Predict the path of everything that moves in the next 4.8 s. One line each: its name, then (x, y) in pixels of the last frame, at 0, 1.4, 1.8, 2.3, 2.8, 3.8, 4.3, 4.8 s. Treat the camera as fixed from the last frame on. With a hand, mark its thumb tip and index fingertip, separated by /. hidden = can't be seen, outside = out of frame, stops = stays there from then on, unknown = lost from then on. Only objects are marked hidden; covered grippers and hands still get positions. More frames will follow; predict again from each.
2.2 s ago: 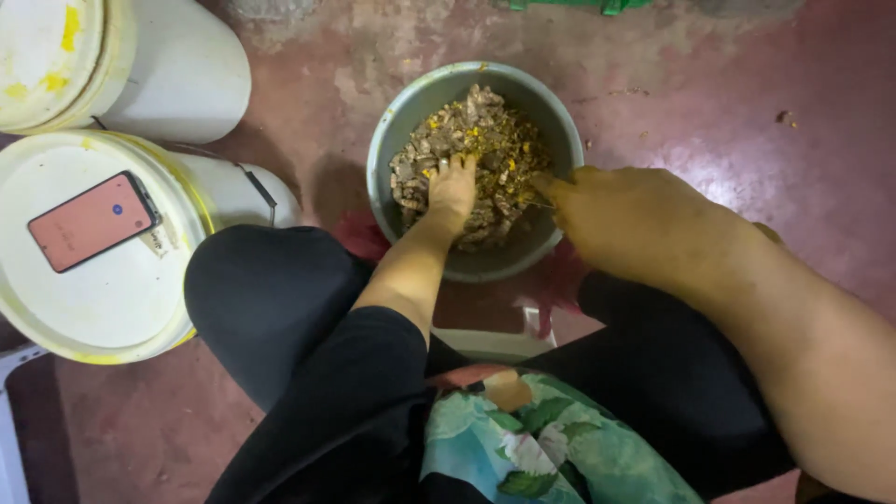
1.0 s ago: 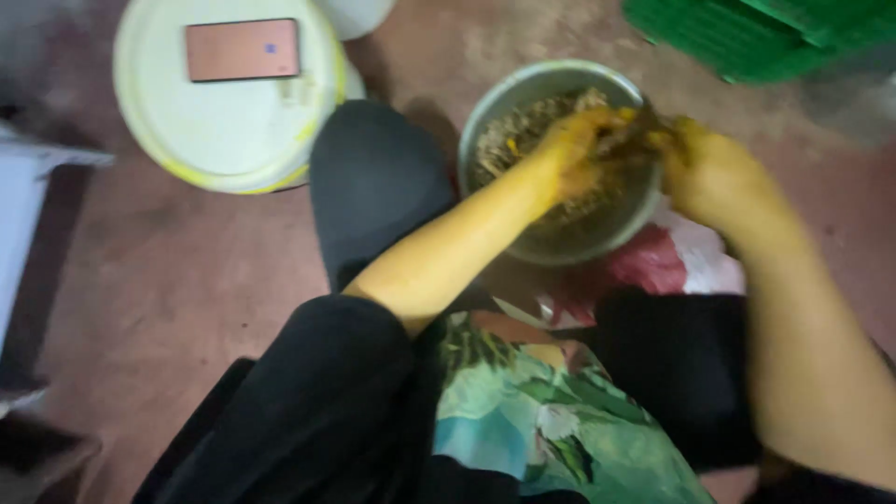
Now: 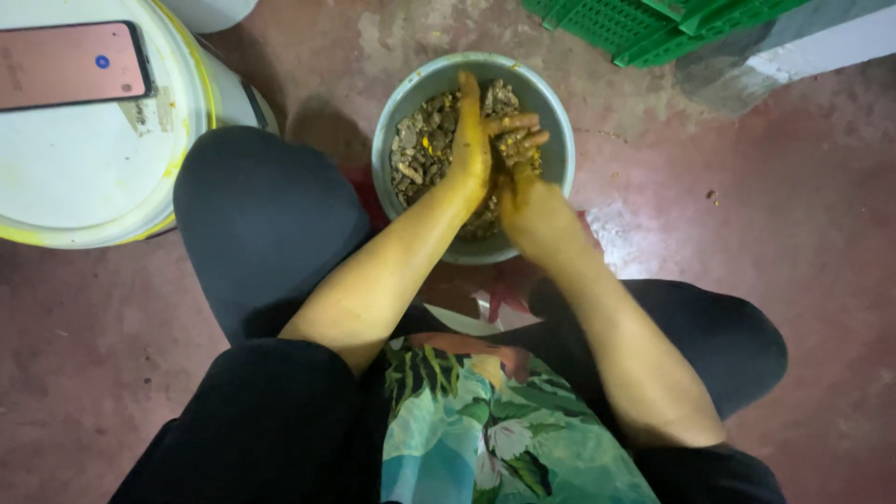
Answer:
small knife with wooden handle: (512, 171) hidden hidden (526, 141) (552, 142) (503, 163) (500, 162) (525, 143)
turmeric root: (497, 151) (495, 141) (491, 131) (491, 135) (534, 137) (506, 130) (513, 135) (517, 137)
left hand: (462, 78)/(541, 120) (453, 84)/(518, 114) (449, 83)/(512, 106) (449, 75)/(510, 109) (506, 95)/(559, 100) (465, 71)/(529, 103) (471, 73)/(539, 115) (480, 73)/(543, 112)
right hand: (515, 182)/(510, 178) (514, 165)/(516, 171) (503, 184)/(503, 181) (514, 152)/(513, 165) (520, 130)/(515, 154) (510, 173)/(511, 189) (494, 179)/(501, 196) (505, 176)/(507, 191)

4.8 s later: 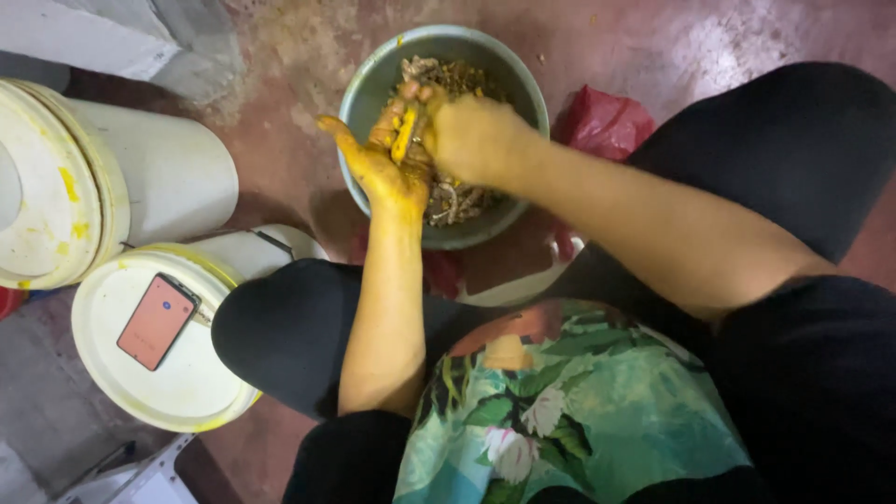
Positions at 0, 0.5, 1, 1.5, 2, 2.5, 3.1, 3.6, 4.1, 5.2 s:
small knife with wooden handle: (424, 126) (429, 126) (421, 146) (418, 119) (430, 107) (410, 131) (417, 143) (408, 157) (412, 162) (409, 171)
left hand: (321, 127)/(414, 90) (329, 124)/(409, 101) (311, 128)/(413, 87) (313, 130)/(395, 77) (339, 127)/(402, 78) (306, 126)/(398, 84) (323, 124)/(410, 89) (329, 120)/(416, 97) (324, 128)/(417, 98) (312, 128)/(404, 85)
right hand: (430, 167)/(447, 174) (427, 156)/(440, 155) (419, 154)/(438, 158) (403, 139)/(413, 150) (386, 129)/(404, 142) (417, 140)/(439, 153) (429, 144)/(452, 170) (431, 183)/(449, 181) (424, 188)/(450, 191) (425, 184)/(445, 185)

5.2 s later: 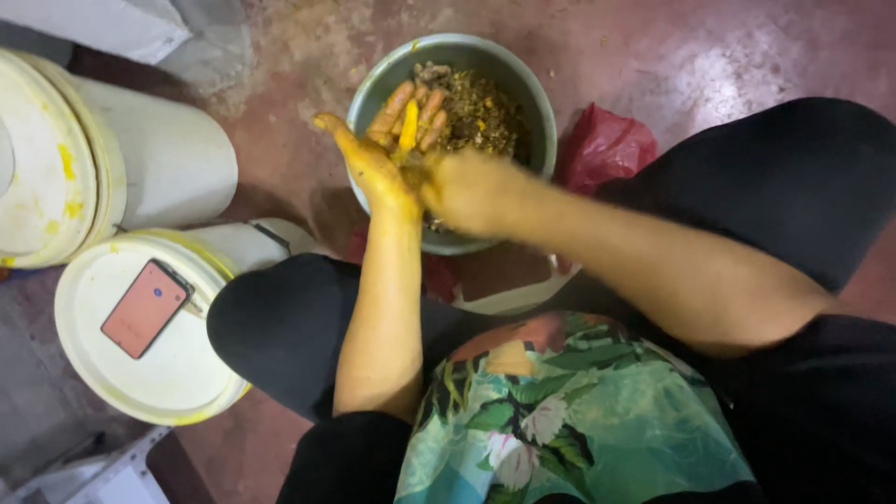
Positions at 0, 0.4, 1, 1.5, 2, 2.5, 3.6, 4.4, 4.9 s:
small knife with wooden handle: (416, 172) (424, 147) (427, 98) (421, 98) (409, 118) (416, 135) (411, 126) (410, 131) (413, 137)
turmeric root: (409, 130) (406, 129) (412, 120) (403, 117) (398, 119) (399, 132) (397, 134) (393, 134) (390, 131)
left hand: (323, 123)/(416, 86) (323, 127)/(409, 78) (399, 94)/(401, 70) (377, 82)/(405, 63) (380, 87)/(382, 73) (383, 92)/(390, 92) (381, 87)/(382, 92) (362, 86)/(384, 85) (353, 86)/(380, 115)
right hand: (431, 187)/(451, 188) (428, 174)/(446, 175) (418, 130)/(436, 131) (406, 133)/(415, 111) (424, 130)/(423, 92) (401, 195)/(434, 118) (397, 186)/(424, 123) (394, 196)/(406, 101) (394, 178)/(413, 111)

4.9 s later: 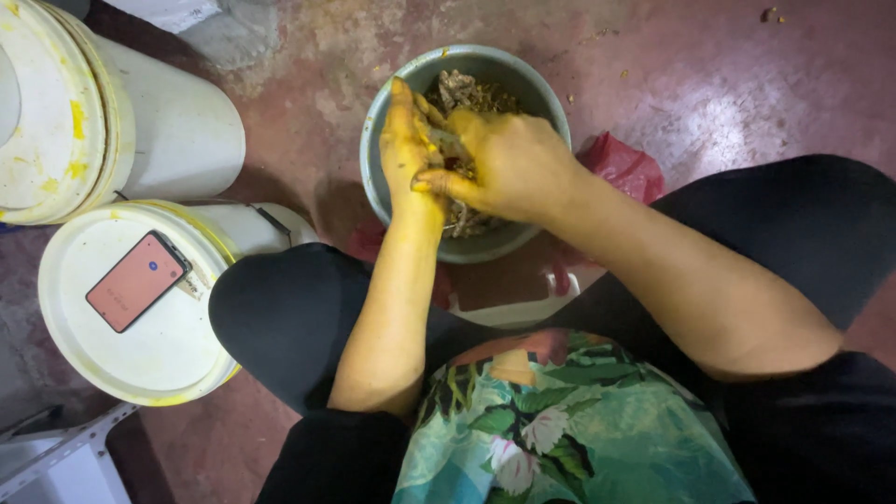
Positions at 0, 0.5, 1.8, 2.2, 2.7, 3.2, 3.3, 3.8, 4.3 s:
small knife with wooden handle: (449, 144) (435, 172) (429, 174) (429, 171) (438, 135) (439, 146) (435, 163) (437, 151) (436, 176)
left hand: (398, 86)/(418, 119) (392, 91)/(408, 128) (401, 86)/(413, 114) (392, 81)/(406, 121) (388, 87)/(421, 90) (404, 95)/(431, 101) (404, 98)/(429, 102) (401, 96)/(423, 102) (410, 93)/(429, 106)
right hand: (426, 182)/(451, 119) (423, 191)/(434, 143) (427, 191)/(434, 150) (431, 190)/(433, 155) (454, 151)/(461, 142) (434, 186)/(436, 119) (436, 185)/(451, 144) (437, 191)/(445, 130) (427, 206)/(463, 162)

